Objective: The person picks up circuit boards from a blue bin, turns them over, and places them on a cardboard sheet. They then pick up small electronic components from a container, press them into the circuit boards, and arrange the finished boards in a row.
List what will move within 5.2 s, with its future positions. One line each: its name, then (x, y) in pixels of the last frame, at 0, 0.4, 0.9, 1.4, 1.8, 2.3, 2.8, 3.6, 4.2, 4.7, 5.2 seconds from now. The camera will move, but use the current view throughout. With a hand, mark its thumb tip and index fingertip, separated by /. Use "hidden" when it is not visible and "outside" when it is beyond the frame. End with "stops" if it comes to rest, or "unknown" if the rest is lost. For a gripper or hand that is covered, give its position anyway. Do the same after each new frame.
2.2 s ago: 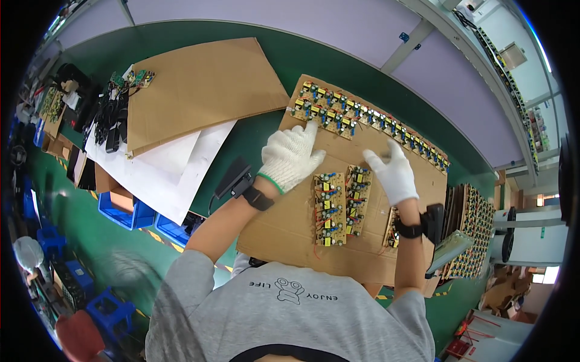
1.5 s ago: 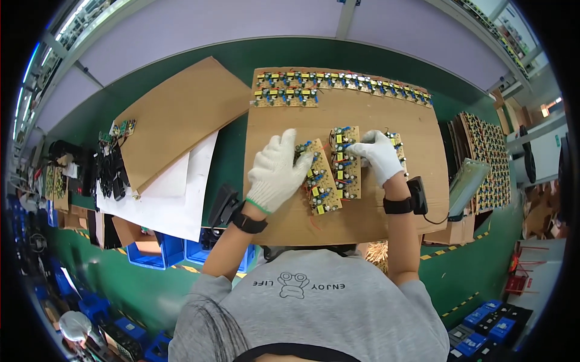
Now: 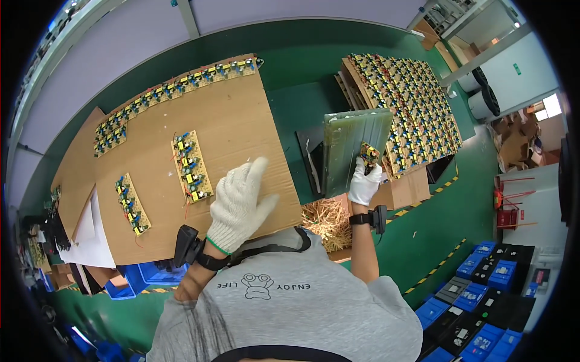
yellow circuit board strip: (369, 156) (371, 153) (369, 167) (275, 192) (202, 183) (106, 212) (98, 200) (97, 198) stops
small yellow circuit board: hidden hidden hidden hidden hidden hidden (172, 122) (157, 119) (154, 114) (152, 117) (148, 116)
left hand: (271, 199)/(261, 160) (280, 207)/(275, 174) (284, 216)/(296, 179) (278, 186)/(277, 155) (217, 190)/(193, 164) (164, 201)/(136, 180) (136, 194)/(127, 186) (137, 197)/(118, 180) (137, 194)/(123, 179) (136, 195)/(121, 180) (134, 194)/(117, 179)
right hand: (360, 159)/(367, 160) (367, 150)/(375, 154) (377, 159)/(375, 165) (296, 218)/(293, 137) (270, 109)/(262, 115) (138, 159)/(147, 165) (161, 132)/(170, 101) (147, 135)/(153, 109) (147, 129)/(150, 108) (145, 133)/(151, 109) (143, 131)/(144, 111)

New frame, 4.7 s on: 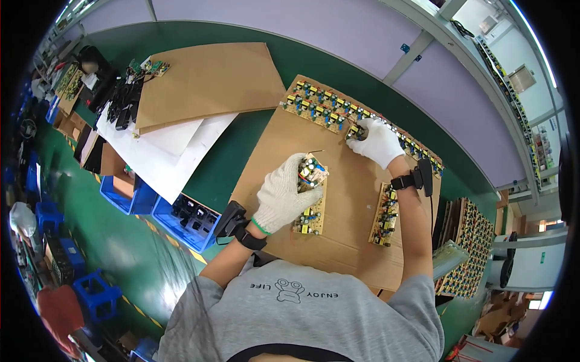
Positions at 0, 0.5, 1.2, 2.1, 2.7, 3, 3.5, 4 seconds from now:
yellow circuit board strip: (313, 172) (311, 171) (329, 180) (316, 173) (343, 183) (343, 180) (333, 174) (336, 180)
small yellow circuit board: hidden hidden (360, 172) (364, 134) stops
left hand: (317, 190)/(305, 159) (319, 189)/(303, 155) (335, 192)/(318, 130) (325, 191)/(303, 135) (332, 191)/(339, 158) (337, 189)/(341, 165) stops
right hand: (350, 142)/(360, 126) (347, 137)/(354, 121) (353, 141)/(344, 150) (355, 139)/(374, 121) (348, 152)/(342, 161) (352, 152)/(344, 157) (382, 142)/(388, 144) (369, 154)/(381, 138)

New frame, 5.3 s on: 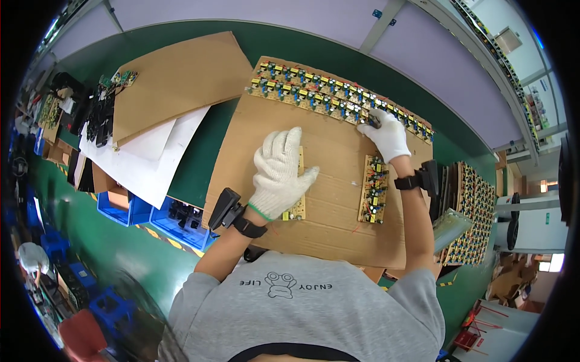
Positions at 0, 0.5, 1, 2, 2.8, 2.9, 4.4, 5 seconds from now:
yellow circuit board strip: (373, 189) (373, 188) (448, 231) (441, 238) (437, 241) (439, 240) stops
left hand: (312, 172)/(295, 131) (309, 170)/(297, 135) (288, 158)/(279, 126) (407, 227)/(420, 203) (422, 255)/(433, 240) (423, 254)/(434, 239) (428, 250)/(441, 236) (430, 248)/(441, 233)
right hand: (360, 127)/(372, 111) (358, 185)/(385, 187) (443, 225)/(442, 221) (440, 236)/(436, 237) (438, 238)/(431, 238) (442, 239)/(435, 236) (432, 238)/(432, 239) (438, 233)/(433, 240)

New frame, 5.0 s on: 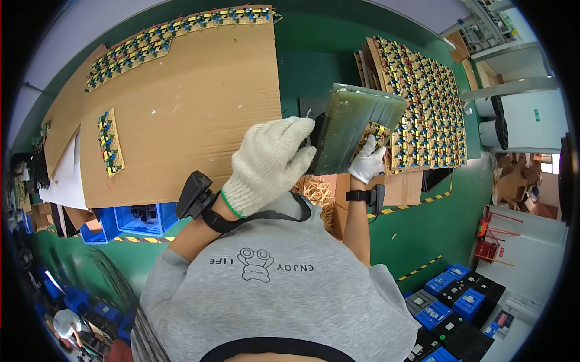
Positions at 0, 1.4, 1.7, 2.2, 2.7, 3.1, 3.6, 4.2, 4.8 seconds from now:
yellow circuit board strip: (374, 141) (241, 124) (186, 109) (179, 96) (187, 103) (183, 103) (186, 102) (187, 81) (184, 72)
small yellow circuit board: hidden hidden hidden (220, 57) (206, 46) (198, 46) (204, 41) (203, 44) (198, 44)
left hand: (307, 152)/(311, 124) (211, 130)/(212, 104) (174, 135)/(153, 94) (179, 117)/(166, 88) (185, 129)/(173, 94) (183, 126)/(170, 93) (184, 127)/(172, 93) (181, 100)/(172, 88) (180, 92)/(169, 78)
right hand: (371, 134)/(373, 146) (261, 64)/(266, 42) (199, 66)/(197, 70) (207, 43)/(222, 37) (196, 61)/(208, 34) (187, 60)/(203, 35) (195, 53)/(204, 36) (197, 56)/(204, 36) (193, 48)/(202, 31)

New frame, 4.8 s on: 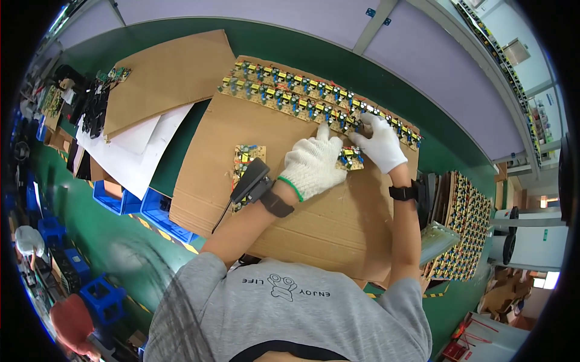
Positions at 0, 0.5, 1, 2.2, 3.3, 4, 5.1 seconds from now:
yellow circuit board strip: (351, 159) (362, 178) (358, 166) (365, 171) (368, 180) (356, 171) (357, 173)
small yellow circuit board: hidden hidden (377, 152) (366, 134) stops
small yellow circuit board: hidden hidden hidden hidden (376, 181) (390, 156) (381, 138)
left hand: (340, 175)/(331, 152) (359, 187)/(356, 159) (352, 168)/(343, 152) (354, 180)/(360, 131) (356, 186)/(364, 166) (354, 176)/(356, 159) (354, 178)/(357, 161)
right hand: (356, 133)/(365, 118) (378, 145)/(366, 152) (371, 157)/(384, 136) (374, 136)/(370, 140) (386, 156)/(374, 157) (380, 167)/(391, 145) (380, 145)/(383, 130)

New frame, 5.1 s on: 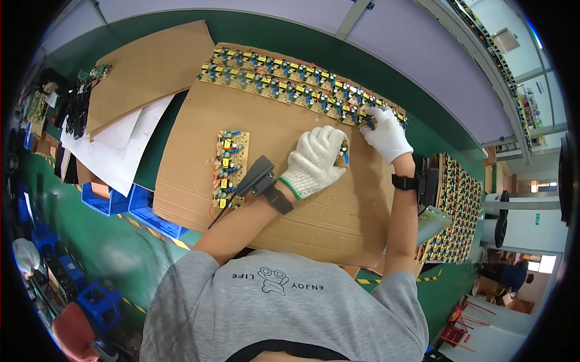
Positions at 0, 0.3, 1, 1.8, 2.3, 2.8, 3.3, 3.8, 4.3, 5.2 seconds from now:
yellow circuit board strip: (230, 168) (230, 168) (230, 168) (230, 168) (275, 169) (388, 245) (418, 240) (416, 238) (415, 235) (417, 233)
yellow circuit board strip: (343, 155) (343, 154) (389, 132) (377, 128) stops
left hand: (340, 160)/(341, 142) (341, 161)/(343, 142) (348, 168)/(337, 112) (298, 190)/(275, 137) (276, 197)/(251, 150) (351, 236)/(382, 223) (365, 225)/(386, 186) (366, 219)/(379, 184) (365, 232)/(382, 197) (345, 245)/(364, 211)
right hand: (365, 127)/(368, 111) (362, 126)/(363, 110) (379, 132)/(392, 119) (369, 134)/(381, 124) (336, 185)/(336, 172) (356, 243)/(359, 221) (403, 241)/(407, 242) (403, 240)/(404, 240) (404, 238)/(404, 243) (412, 233)/(407, 237)

